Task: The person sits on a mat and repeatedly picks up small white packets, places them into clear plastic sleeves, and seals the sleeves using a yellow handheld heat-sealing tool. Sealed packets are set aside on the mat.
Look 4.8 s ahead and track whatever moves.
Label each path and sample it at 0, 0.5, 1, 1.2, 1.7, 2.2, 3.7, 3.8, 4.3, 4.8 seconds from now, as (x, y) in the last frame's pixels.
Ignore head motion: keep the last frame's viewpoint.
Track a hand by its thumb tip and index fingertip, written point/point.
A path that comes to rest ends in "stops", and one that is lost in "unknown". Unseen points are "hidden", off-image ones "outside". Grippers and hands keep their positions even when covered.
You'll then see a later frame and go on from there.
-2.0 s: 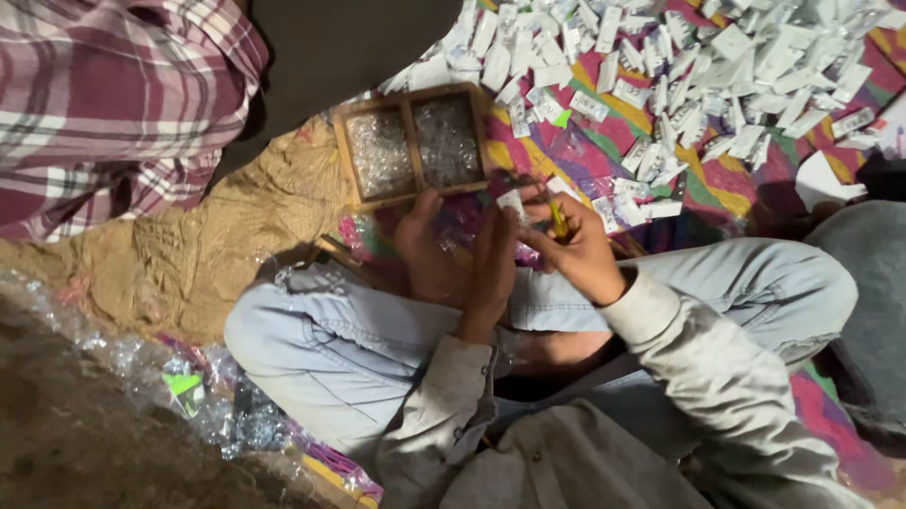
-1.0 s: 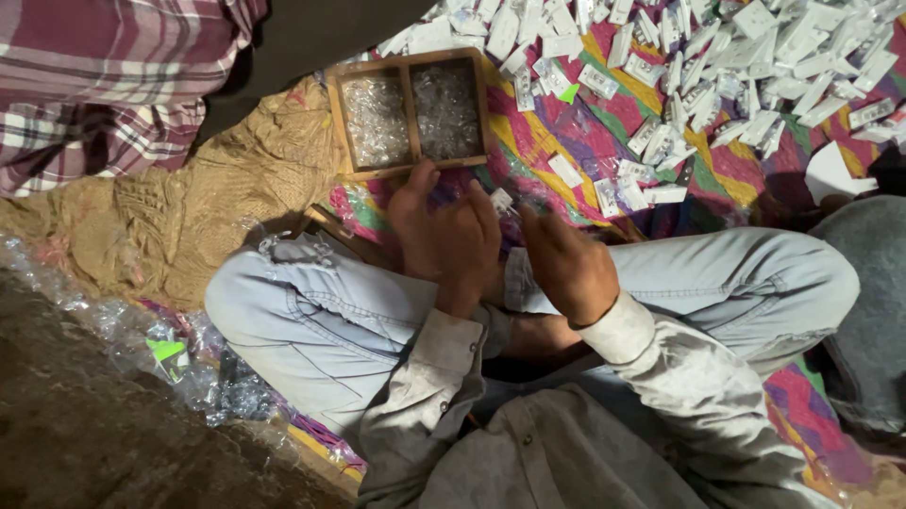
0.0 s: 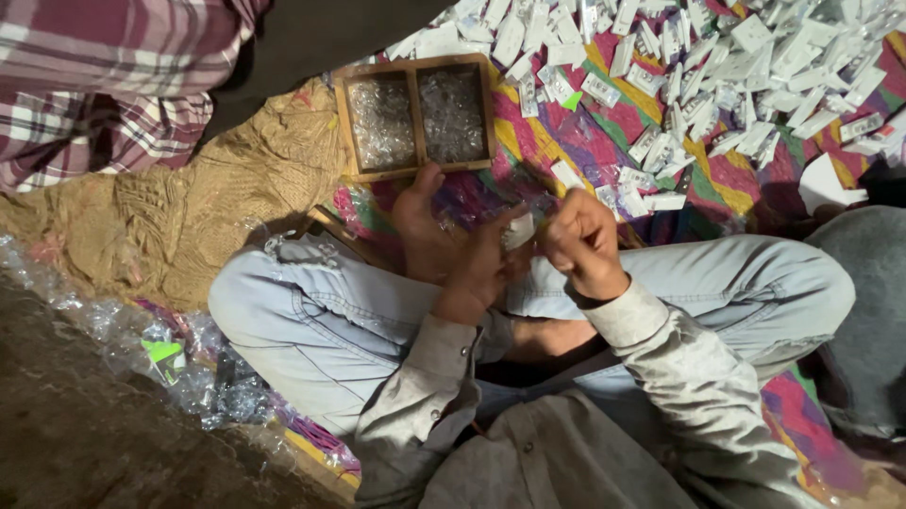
yellow screwdriver: (540, 226) (551, 226) (565, 211) (508, 236) (580, 194) (643, 173) (523, 238) (524, 235) (575, 189) (606, 186)
small white switch module: (518, 230) (516, 217) (508, 219) (491, 215) (502, 226) (519, 235) (505, 229) (508, 227) (513, 233) (496, 224)
clear plastic sleeve: (524, 226) (521, 220) (519, 221) (496, 219) (532, 220) (577, 193) hidden hidden (532, 212) (557, 181)
left hand: (514, 209)/(512, 241) (494, 203)/(476, 203) (494, 191)/(443, 168) (482, 200)/(464, 186) (500, 192)/(515, 193) (526, 212)/(537, 214) (460, 198)/(507, 214) (457, 203)/(494, 207) (504, 193)/(518, 212) (482, 186)/(475, 172)
right hand: (555, 235)/(564, 234) (536, 223)/(537, 213) (540, 215)/(537, 218) (519, 239)/(510, 230) (555, 195)/(556, 200) (611, 166)/(610, 171) (538, 239)/(519, 225) (544, 235)/(523, 224) (549, 205)/(549, 205) (583, 186)/(584, 185)

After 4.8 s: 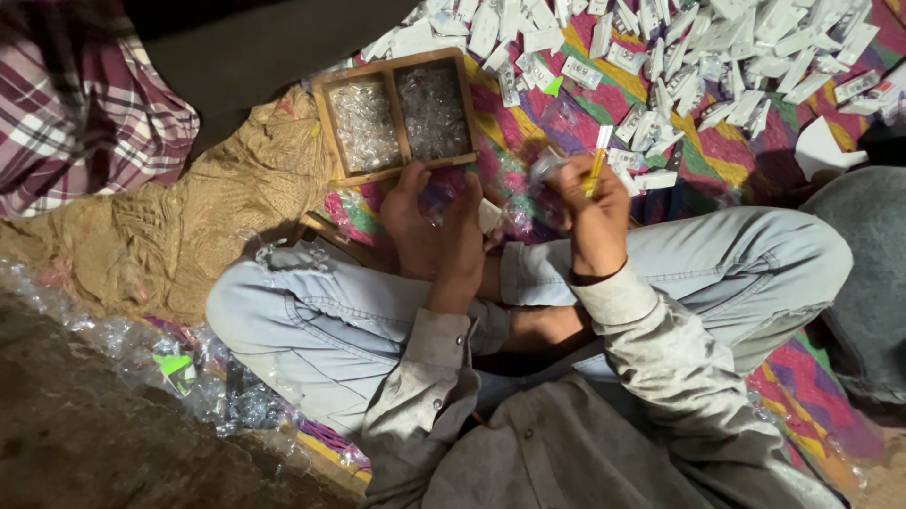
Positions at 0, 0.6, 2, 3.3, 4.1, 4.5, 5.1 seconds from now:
yellow screwdriver: (595, 170) hidden (540, 164) hidden hidden (558, 143) (515, 197)
small white switch module: (488, 216) (509, 194) (513, 174) hidden hidden hidden hidden
small white switch module: (580, 73) (580, 73) (580, 73) (580, 73) (579, 70) (528, 125) (495, 194)
clear plastic sleeve: hidden hidden hidden hidden hidden (529, 125) (498, 197)
left hand: (471, 180)/(463, 167) (463, 170)/(488, 176) (478, 170)/(507, 151) (451, 180)/(431, 159) (473, 180)/(499, 194) (507, 181)/(501, 155) (436, 170)/(460, 176)
right hand: (572, 171)/(572, 170) (467, 281)/(458, 276) (510, 189)/(524, 155) outside (561, 89)/(574, 51) (536, 149)/(540, 133) (532, 220)/(523, 189)

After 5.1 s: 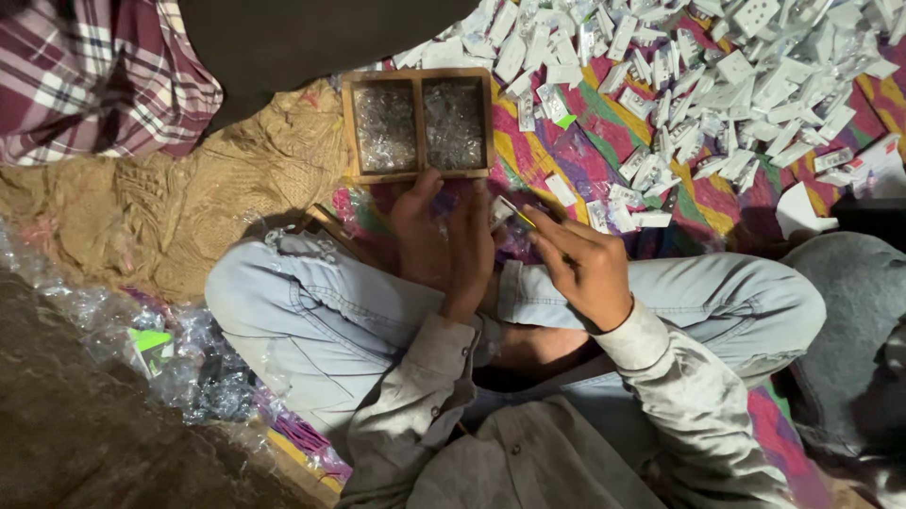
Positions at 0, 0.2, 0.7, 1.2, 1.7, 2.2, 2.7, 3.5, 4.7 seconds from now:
yellow screwdriver: (522, 216) (520, 223) (526, 224) (519, 228) (531, 238) (538, 242) (539, 224) (561, 216) (553, 214)
small white switch module: (500, 212) (491, 208) (504, 212) (493, 209) (498, 215) (501, 221) (500, 221) (520, 226) (517, 225)
clear plastic sleeve: (503, 215) (497, 211) (507, 215) (500, 214) (503, 218) (509, 217) (515, 202) (522, 226) (521, 229)
left hand: (446, 181)/(468, 190) (448, 184)/(467, 199) (473, 193)/(475, 201) (467, 189)/(477, 207) (480, 195)/(471, 213) (483, 194)/(485, 224) (489, 198)/(502, 211) (509, 220)/(497, 208) (518, 225)/(506, 212)
right hand: (535, 241)/(531, 209) (535, 244)/(527, 214) (535, 243)/(527, 216) (533, 249)/(521, 220) (534, 249)/(527, 229) (527, 244)/(544, 248) (541, 233)/(542, 232) (528, 229)/(522, 214) (530, 226)/(524, 231)

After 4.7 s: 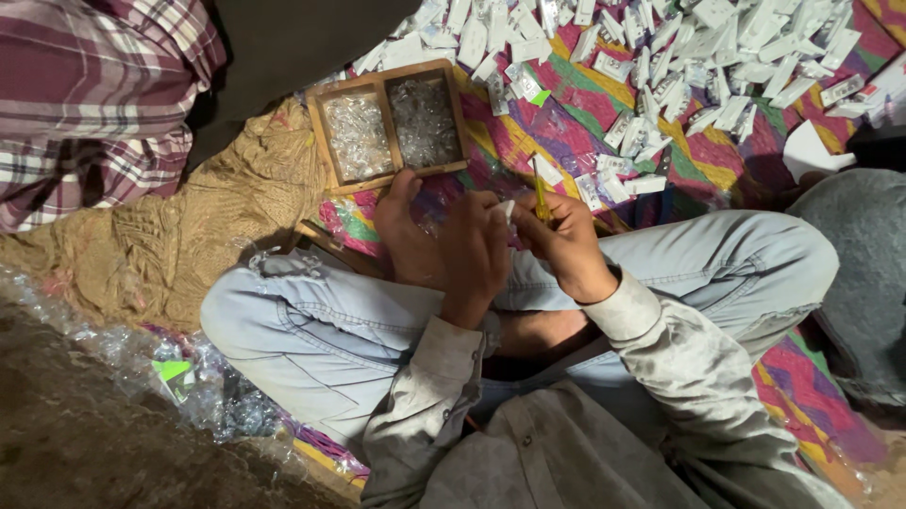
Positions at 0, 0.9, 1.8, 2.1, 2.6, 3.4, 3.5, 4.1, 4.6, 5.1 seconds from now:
yellow screwdriver: (541, 195) (537, 202) (539, 207) (523, 226) (534, 232) (571, 245) (569, 242) (635, 205) (566, 204) (507, 203)
small white switch module: (504, 212) (493, 216) (466, 219) (456, 221) (458, 227) (440, 211) (439, 210) (424, 197) (440, 190) (496, 185)
clear plastic sleeve: (510, 215) (502, 213) (500, 213) (485, 236) (492, 241) (528, 273) (521, 279) (564, 173) hidden hidden
left hand: (504, 212)/(492, 200) (476, 192)/(474, 192) (421, 171)/(456, 193) (412, 185)/(434, 191) (400, 180)/(432, 201) (355, 191)/(396, 195) (354, 189)/(398, 197) (369, 185)/(421, 181) (381, 183)/(432, 175) (459, 173)/(475, 165)
right hand: (519, 211)/(514, 217) (514, 220)/(514, 223) (516, 228)/(518, 232) (504, 247)/(507, 245) (513, 246)/(513, 248) (544, 259)/(541, 262) (543, 257)/(542, 260) (598, 191)/(604, 192) (414, 389)/(360, 380) (502, 204)/(499, 186)

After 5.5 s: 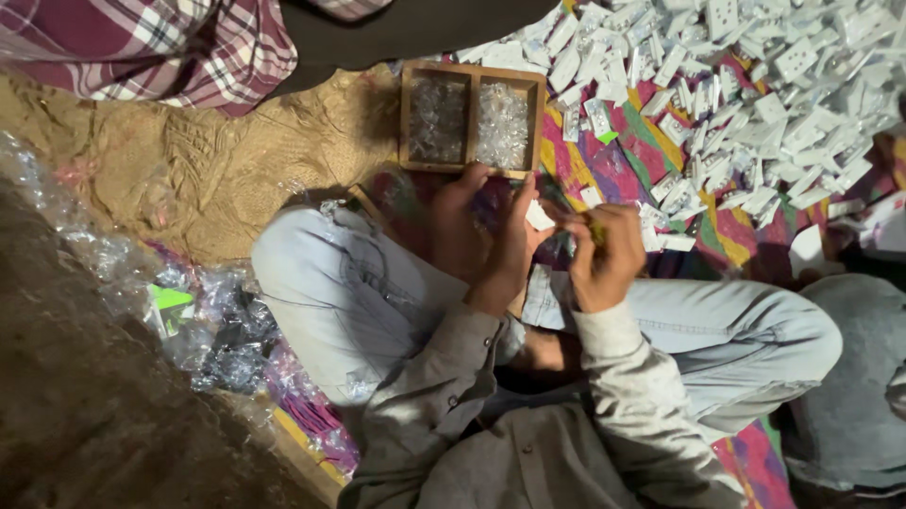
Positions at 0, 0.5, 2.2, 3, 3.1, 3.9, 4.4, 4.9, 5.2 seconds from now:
yellow screwdriver: (595, 230) hidden hidden (589, 191) (585, 192) (590, 186) (587, 214) (572, 243) (566, 244)
small white switch module: (592, 197) (592, 197) (592, 197) (591, 193) (589, 194) (595, 192) (550, 192) (548, 203) (552, 203)
left hand: (510, 181)/(524, 191) (508, 177)/(529, 177) (509, 178)/(539, 191) (508, 199)/(476, 165) (513, 201)/(478, 166) (545, 220)/(538, 211) (514, 195)/(495, 182) (488, 181)/(499, 185) (497, 195)/(467, 176)
right hand: (580, 216)/(590, 212) (463, 284)/(459, 274) unknown

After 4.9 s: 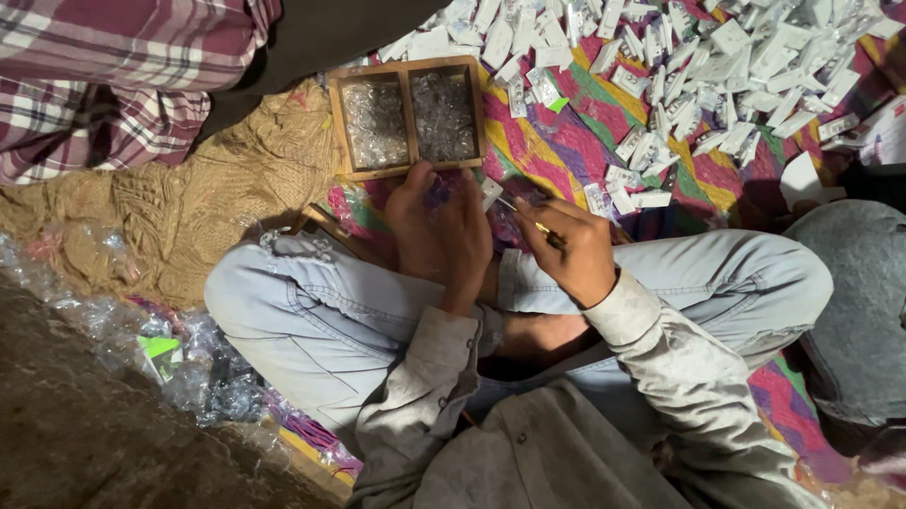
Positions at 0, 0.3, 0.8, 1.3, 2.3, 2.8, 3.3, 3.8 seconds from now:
yellow screwdriver: (535, 223) (533, 224) (541, 228) (539, 228) (553, 208) (529, 217) (554, 235) (561, 201)
small white switch module: (490, 192) (493, 191) (492, 195) (499, 200) (507, 206) (505, 205) (474, 187) (512, 197)
left hand: (443, 175)/(456, 177) (455, 187)/(420, 174) (462, 195)/(440, 186) (465, 193)/(420, 176) (478, 188)/(454, 163) (467, 197)/(429, 171) (449, 170)/(456, 190) (469, 189)/(476, 189)
right hand: (520, 221)/(520, 203) (519, 219)/(525, 221) (515, 223)/(521, 228) (511, 218)/(519, 227) (515, 218)/(522, 189) (524, 216)/(522, 213) (532, 219)/(527, 215) (530, 208)/(531, 185)

